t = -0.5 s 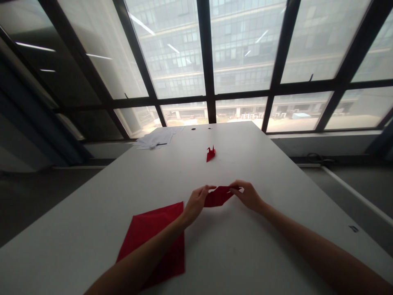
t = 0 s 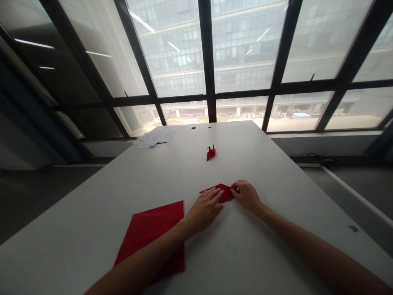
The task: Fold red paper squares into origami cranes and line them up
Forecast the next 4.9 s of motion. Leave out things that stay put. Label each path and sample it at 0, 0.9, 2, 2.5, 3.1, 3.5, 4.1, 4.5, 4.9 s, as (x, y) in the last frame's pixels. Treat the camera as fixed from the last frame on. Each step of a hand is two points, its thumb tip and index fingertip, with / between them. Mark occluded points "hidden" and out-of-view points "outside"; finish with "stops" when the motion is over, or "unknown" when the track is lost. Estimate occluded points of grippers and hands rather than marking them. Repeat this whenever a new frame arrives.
red origami paper crane: (222, 193) (224, 197) (223, 200) (223, 200) (222, 201) (221, 200) (223, 202) stops
left hand: (221, 206)/(225, 192) (221, 206)/(226, 198) (220, 203)/(226, 195) (220, 204)/(227, 195) (221, 208)/(228, 194) (221, 208)/(227, 194) (223, 210)/(225, 197) (224, 207)/(225, 204) (224, 202)/(224, 203)
right hand: (232, 189)/(230, 189) (233, 192)/(224, 192) (229, 195)/(223, 195) (228, 205)/(226, 208) (232, 214)/(223, 209) (240, 240)/(226, 216) (235, 213)/(228, 209) (235, 213)/(229, 211) (234, 205)/(233, 209)

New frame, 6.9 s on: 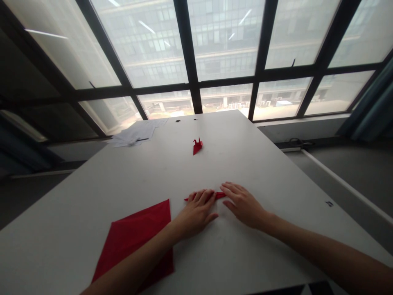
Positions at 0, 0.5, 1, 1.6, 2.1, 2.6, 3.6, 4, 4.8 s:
red origami paper crane: (214, 196) (214, 195) (214, 197) (213, 194) (219, 206) (217, 221) (214, 222) (213, 222) (212, 200)
left hand: (218, 215)/(220, 194) (216, 210)/(219, 193) (216, 225)/(215, 198) (211, 201)/(214, 195) (215, 195)/(218, 189) (211, 191)/(216, 196) (209, 188)/(211, 195) (206, 187)/(211, 190) (208, 198)/(207, 201)
right hand: (225, 201)/(219, 189) (235, 198)/(236, 183) (223, 220)/(215, 196) (229, 192)/(227, 195) (223, 190)/(220, 198) (211, 197)/(218, 208) (207, 204)/(218, 210) (206, 210)/(214, 216) (227, 169)/(222, 172)

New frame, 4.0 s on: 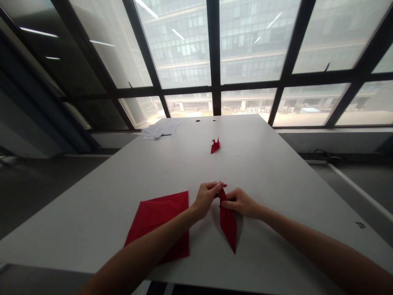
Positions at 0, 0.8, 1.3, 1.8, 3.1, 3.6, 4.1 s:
red origami paper crane: (227, 217) (227, 196) (229, 184) (230, 183) (234, 181) (236, 178) (233, 183)
left hand: (223, 183)/(227, 188) (224, 194)/(222, 198) (218, 177)/(222, 177) (229, 190)/(229, 186) (231, 191)/(231, 188) (224, 190)/(228, 187) (224, 186)/(211, 165)
right hand: (221, 205)/(228, 212) (244, 170)/(238, 172) (231, 185)/(228, 184) (231, 183)/(229, 182) (232, 184)/(231, 181) (235, 180)/(234, 178) (232, 186)/(229, 185)

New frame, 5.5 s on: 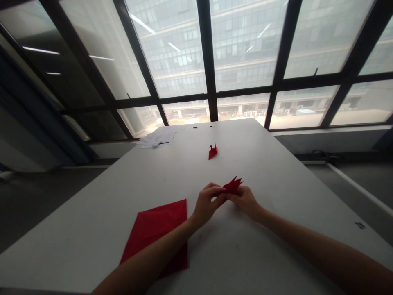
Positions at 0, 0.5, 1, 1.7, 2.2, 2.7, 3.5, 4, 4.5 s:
red origami paper crane: (231, 188) (231, 193) (225, 189) (221, 185) (218, 185) (216, 184) (212, 181) stops
left hand: (226, 195)/(227, 192) (228, 196)/(229, 195) (225, 192)/(226, 194) (224, 192)/(224, 191) (223, 190)/(224, 192) (224, 191)/(224, 194) (219, 187)/(217, 183) (215, 185)/(212, 181) (218, 186)/(216, 182)
right hand: (226, 195)/(224, 192) (228, 189)/(228, 193) (230, 184)/(229, 184) (225, 193)/(228, 196) (226, 197)/(226, 196) (230, 195)/(225, 195) (225, 193)/(224, 193) stops

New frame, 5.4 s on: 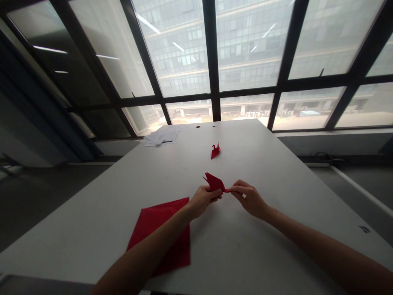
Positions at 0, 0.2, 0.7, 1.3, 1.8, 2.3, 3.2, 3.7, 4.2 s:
red origami paper crane: (215, 184) (217, 186) (220, 192) (220, 193) (225, 193) (227, 195) (226, 196) (227, 199) (227, 201)
left hand: (223, 191)/(223, 192) (225, 196)/(224, 196) (227, 205)/(224, 205) (227, 207)/(225, 206) (230, 202)/(232, 201) (230, 206)/(232, 204) (226, 190)/(228, 198) (226, 188)/(227, 198) (229, 192)/(228, 197)
right hand: (232, 192)/(227, 192) (233, 191)/(230, 192) (230, 200)/(228, 186) (227, 192)/(225, 194) (231, 189)/(229, 186) (232, 187)/(232, 192) (228, 193)/(231, 199) stops

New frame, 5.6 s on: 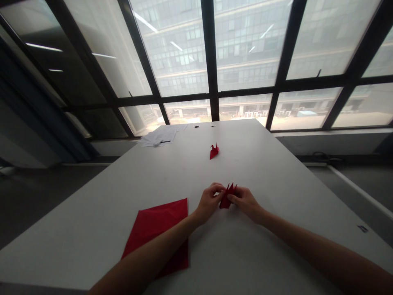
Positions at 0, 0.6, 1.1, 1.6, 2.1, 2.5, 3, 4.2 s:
red origami paper crane: (227, 197) (229, 201) (229, 197) (230, 197) (227, 193) (227, 189) stops
left hand: (228, 191)/(228, 193) (226, 194)/(223, 192) (225, 193)/(223, 193) (226, 191)/(228, 188) (225, 190)/(226, 190) (229, 194)/(230, 192) (227, 193)/(227, 193) (226, 192)/(218, 185)
right hand: (226, 195)/(225, 195) (228, 198)/(226, 199) (227, 195)/(227, 196) (228, 194)/(227, 195) (229, 192)/(229, 197) (230, 190)/(229, 194) (230, 191)/(231, 191) (230, 193)/(234, 187)

